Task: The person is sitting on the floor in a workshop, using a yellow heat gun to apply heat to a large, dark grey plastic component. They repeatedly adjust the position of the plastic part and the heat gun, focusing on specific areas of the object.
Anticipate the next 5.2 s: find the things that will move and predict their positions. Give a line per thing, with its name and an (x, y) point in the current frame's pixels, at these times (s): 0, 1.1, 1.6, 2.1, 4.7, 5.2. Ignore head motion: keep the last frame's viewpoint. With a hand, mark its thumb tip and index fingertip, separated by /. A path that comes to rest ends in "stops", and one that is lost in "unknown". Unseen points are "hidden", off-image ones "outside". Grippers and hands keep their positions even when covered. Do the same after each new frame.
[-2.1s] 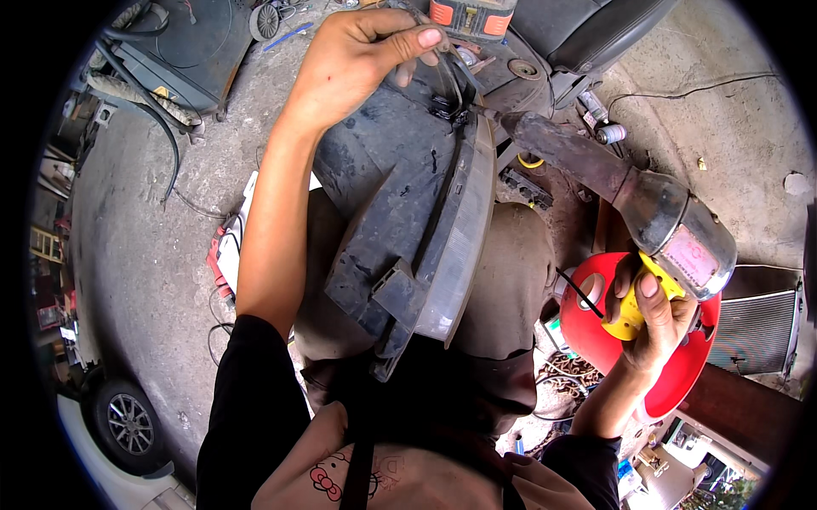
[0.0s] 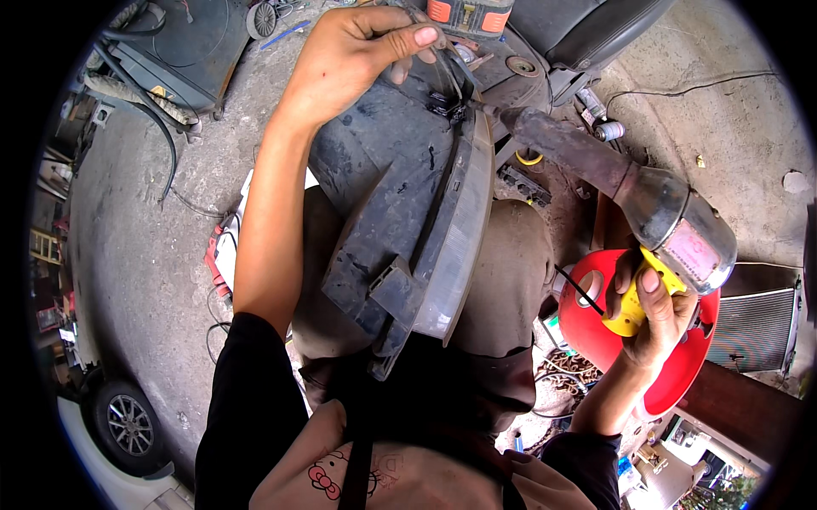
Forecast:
thin black plastic welding rod: (444, 60) (446, 61) (445, 61) (443, 60) (438, 23) (436, 23)
left hand: (431, 30)/(432, 39) (434, 31)/(433, 40) (435, 32)/(432, 44) (431, 32)/(432, 41) outside/(438, 11) outside/(435, 12)

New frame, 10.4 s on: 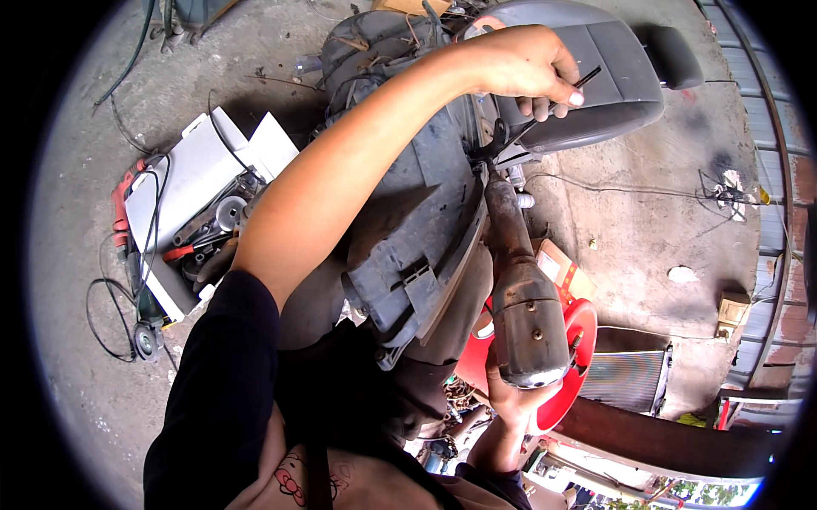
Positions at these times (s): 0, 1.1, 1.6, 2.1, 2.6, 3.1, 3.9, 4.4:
heat gun with yellow handle: (523, 293) (535, 289) (535, 286) (538, 284) (571, 300) (489, 283) (474, 281) (474, 273)
thin black plastic welding rod: (549, 110) (550, 103) (544, 99) (534, 101) (531, 103) (484, 110) (448, 104) (448, 107)
left hand: (581, 104)/(566, 109) (559, 100)/(547, 116) (556, 94)/(544, 111) (560, 76)/(550, 97) (521, 107)/(519, 94) (479, 109)/(483, 101) (448, 105)/(447, 94) (446, 109)/(448, 98)
right hand: (487, 355)/(522, 326) (500, 334)/(534, 315) (504, 329)/(527, 315) (490, 340)/(528, 313) (538, 329)/(546, 318) (462, 331)/(498, 302) (468, 319)/(498, 295) (468, 313)/(502, 289)

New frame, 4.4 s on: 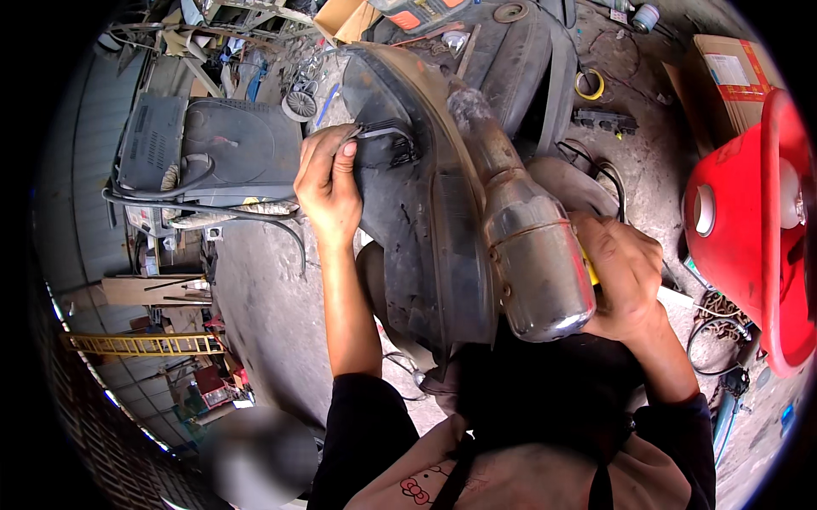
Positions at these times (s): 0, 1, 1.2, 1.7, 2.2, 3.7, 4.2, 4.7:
heat gun with yellow handle: (521, 219) (446, 83) stops
right hand: (570, 262)/(574, 210) (487, 148)/(484, 84) stops

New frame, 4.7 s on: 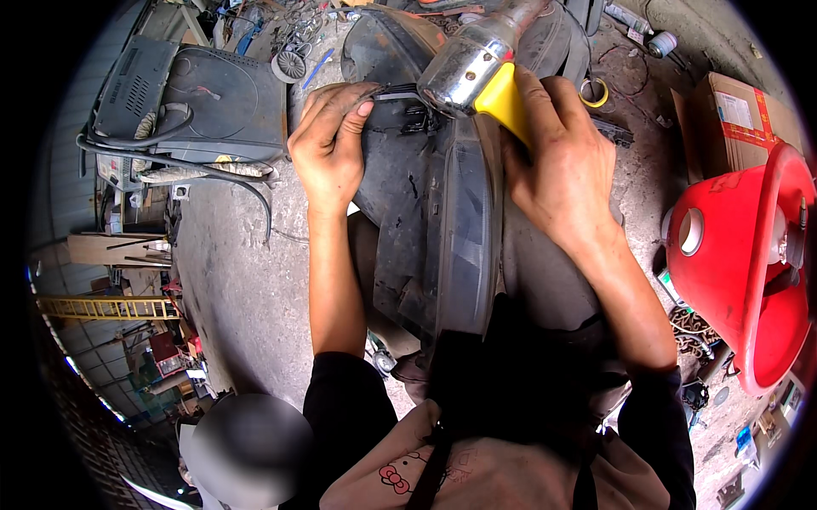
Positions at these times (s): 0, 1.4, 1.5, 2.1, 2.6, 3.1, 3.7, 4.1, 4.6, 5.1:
thin black plastic welding rod: hidden (373, 100) (373, 99) (354, 68) (363, 80) (368, 78) stops

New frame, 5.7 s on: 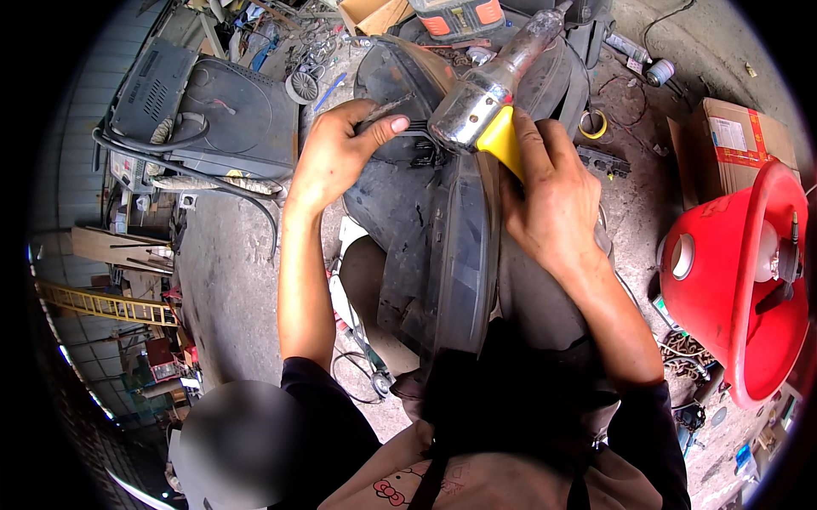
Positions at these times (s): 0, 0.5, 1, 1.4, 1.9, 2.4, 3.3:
heat gun with yellow handle: (489, 92) (487, 92) (496, 89) (522, 95) (513, 88) (517, 92) (496, 92)
dark grey plastic headlight housing: (425, 212) (424, 211) (429, 213) (434, 222) (464, 214) (463, 221) (440, 257)
thin black plastic welding rod: (386, 108) (385, 109) (390, 108) (446, 148) (486, 154) (487, 160) (446, 199)
left hand: (407, 123)/(381, 125) (407, 123)/(381, 125) (409, 119)/(385, 126) (425, 149)/(422, 142) (473, 153)/(451, 142) (472, 157)/(448, 143) (438, 186)/(431, 150)
right hand: (501, 169)/(519, 112) (501, 168)/(516, 111) (511, 167)/(524, 109) (533, 155)/(546, 106) (532, 141)/(543, 96) (535, 147)/(545, 100) (514, 163)/(524, 107)

